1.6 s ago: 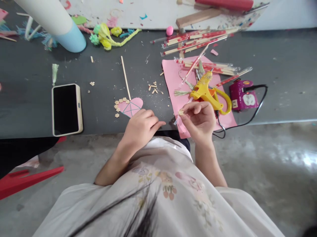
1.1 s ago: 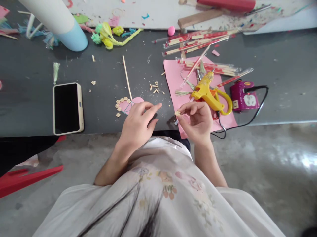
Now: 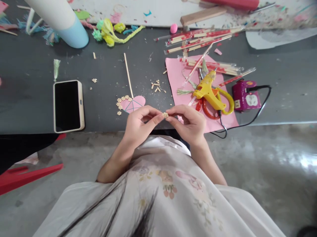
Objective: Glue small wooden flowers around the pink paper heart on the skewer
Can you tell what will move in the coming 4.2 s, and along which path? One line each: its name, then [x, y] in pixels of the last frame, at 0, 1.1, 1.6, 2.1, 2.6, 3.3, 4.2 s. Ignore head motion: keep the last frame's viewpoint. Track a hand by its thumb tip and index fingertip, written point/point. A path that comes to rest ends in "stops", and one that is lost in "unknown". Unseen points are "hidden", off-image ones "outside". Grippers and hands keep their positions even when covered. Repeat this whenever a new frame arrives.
small wooden flower: [165, 115] [165, 116] [165, 115] [164, 115] [163, 116] [143, 121] [130, 115]
left hand: [168, 115]/[162, 118] [163, 118]/[164, 115] [162, 117]/[162, 114] [161, 118]/[164, 111] [161, 118]/[166, 112] [139, 126]/[143, 118] [119, 116]/[119, 116]
right hand: [166, 118]/[166, 114] [165, 119]/[166, 117] [165, 118]/[165, 114] [163, 118]/[164, 114] [164, 119]/[163, 116] [146, 123]/[141, 119] [132, 115]/[130, 115]

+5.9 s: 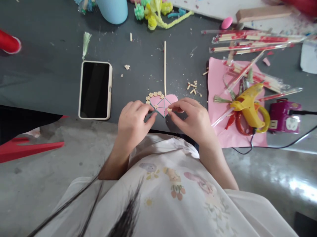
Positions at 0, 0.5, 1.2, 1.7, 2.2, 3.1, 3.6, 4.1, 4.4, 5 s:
small wooden flower: [169, 110] [167, 116] [159, 128] [161, 124] [162, 115] [160, 108] [160, 108] [160, 109] [162, 107] [177, 97]
small wooden flower: [156, 107] [156, 111] [155, 120] [151, 117] [149, 114] [155, 109] stops
left hand: [154, 113]/[153, 112] [155, 112]/[155, 110] [153, 122]/[154, 120] [149, 119]/[150, 117] [147, 117]/[148, 114] [152, 113]/[152, 108] [151, 116]/[152, 115] [151, 115]/[152, 114] [151, 114]/[152, 114] [156, 113]/[157, 112]
right hand: [173, 111]/[169, 110] [170, 118]/[167, 116] [161, 129]/[156, 126] [163, 126]/[161, 124] [166, 117]/[162, 114] [167, 110]/[160, 107] [164, 110]/[161, 109] [164, 110]/[160, 109] [166, 107]/[162, 108] [179, 94]/[176, 102]

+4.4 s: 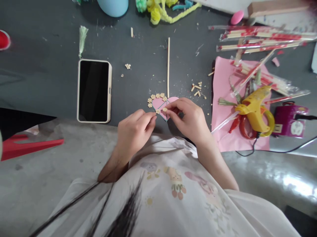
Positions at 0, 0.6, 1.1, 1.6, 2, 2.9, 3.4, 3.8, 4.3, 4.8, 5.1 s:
small wooden flower: [165, 110] [182, 102] [167, 108] [164, 107] [164, 107] [165, 106] [165, 106] [157, 112] stops
left hand: [154, 118]/[154, 117] [159, 117]/[160, 116] [150, 116]/[151, 115] [149, 113]/[149, 109] [158, 115]/[154, 112] [155, 112]/[151, 112] [150, 116]/[148, 119] [146, 115]/[144, 119] [159, 117]/[157, 120] [185, 120]/[182, 122] [199, 114]/[192, 115]
right hand: [169, 110]/[165, 111] [184, 99]/[180, 106] [170, 109]/[167, 109] [169, 108]/[166, 107] [169, 108]/[166, 108] [169, 108]/[166, 108] [169, 108]/[166, 108] [163, 112]/[160, 114] [182, 122]/[178, 122] [212, 129]/[207, 127] [222, 132]/[218, 130]

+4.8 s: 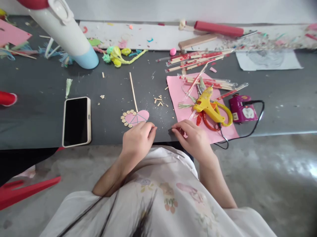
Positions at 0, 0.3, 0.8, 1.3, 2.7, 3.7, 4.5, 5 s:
left hand: [153, 128]/[152, 130] [162, 121]/[160, 123] [171, 119]/[170, 119] [175, 122]/[173, 122] [175, 132]/[171, 135] [156, 98]/[156, 99] [158, 96]/[159, 100] [158, 97]/[158, 101]
right hand: [175, 130]/[173, 130] [184, 131]/[182, 130] [194, 131]/[192, 132] [197, 132]/[193, 132] [184, 136]/[181, 136] stops

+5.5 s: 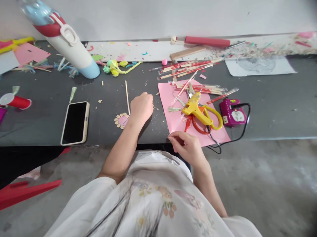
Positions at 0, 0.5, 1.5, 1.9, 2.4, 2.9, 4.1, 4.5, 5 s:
tiny wooden stick piece: hidden hidden [159, 117] [158, 126] [158, 130] [160, 130] [162, 130] [163, 132] [164, 134]
left hand: [149, 101]/[151, 104] [150, 100]/[151, 103] [163, 117]/[159, 120] [161, 127]/[156, 128] [161, 133]/[158, 133] [160, 131]/[158, 131] [163, 130]/[161, 131] [162, 133]/[161, 133] [160, 135]/[161, 135]
right hand: [170, 137]/[169, 138] [171, 138]/[169, 139] [162, 119]/[158, 118] [160, 127]/[157, 125] [161, 132]/[159, 132] [163, 132]/[161, 132] [165, 132]/[165, 134] [167, 134]/[167, 137] [167, 136]/[167, 138]

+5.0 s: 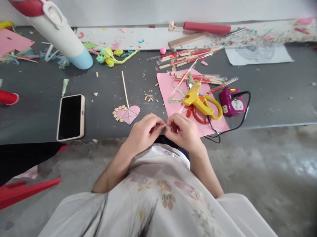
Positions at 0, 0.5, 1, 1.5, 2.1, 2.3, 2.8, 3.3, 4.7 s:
yellow hot glue gun: [194, 97] [194, 97] [194, 97] [194, 97] [194, 96] [194, 96] [202, 92] [217, 104] [191, 127]
tiny wooden stick piece: [165, 124] [165, 124] [162, 121] [162, 124] [156, 116] [155, 115] [151, 115] stops
left hand: [161, 126]/[163, 126] [163, 126]/[162, 126] [164, 120]/[160, 123] [165, 125]/[161, 126] [157, 117]/[155, 119] [156, 116]/[154, 118] [153, 114]/[150, 117] [153, 113]/[150, 118] [150, 116]/[148, 118]
right hand: [169, 127]/[169, 128] [169, 127]/[170, 129] [166, 124]/[163, 122] [166, 126]/[161, 126] [191, 108]/[201, 98] [190, 108]/[199, 101] [199, 104]/[205, 96] [205, 116]/[204, 117] [189, 143]/[179, 143]

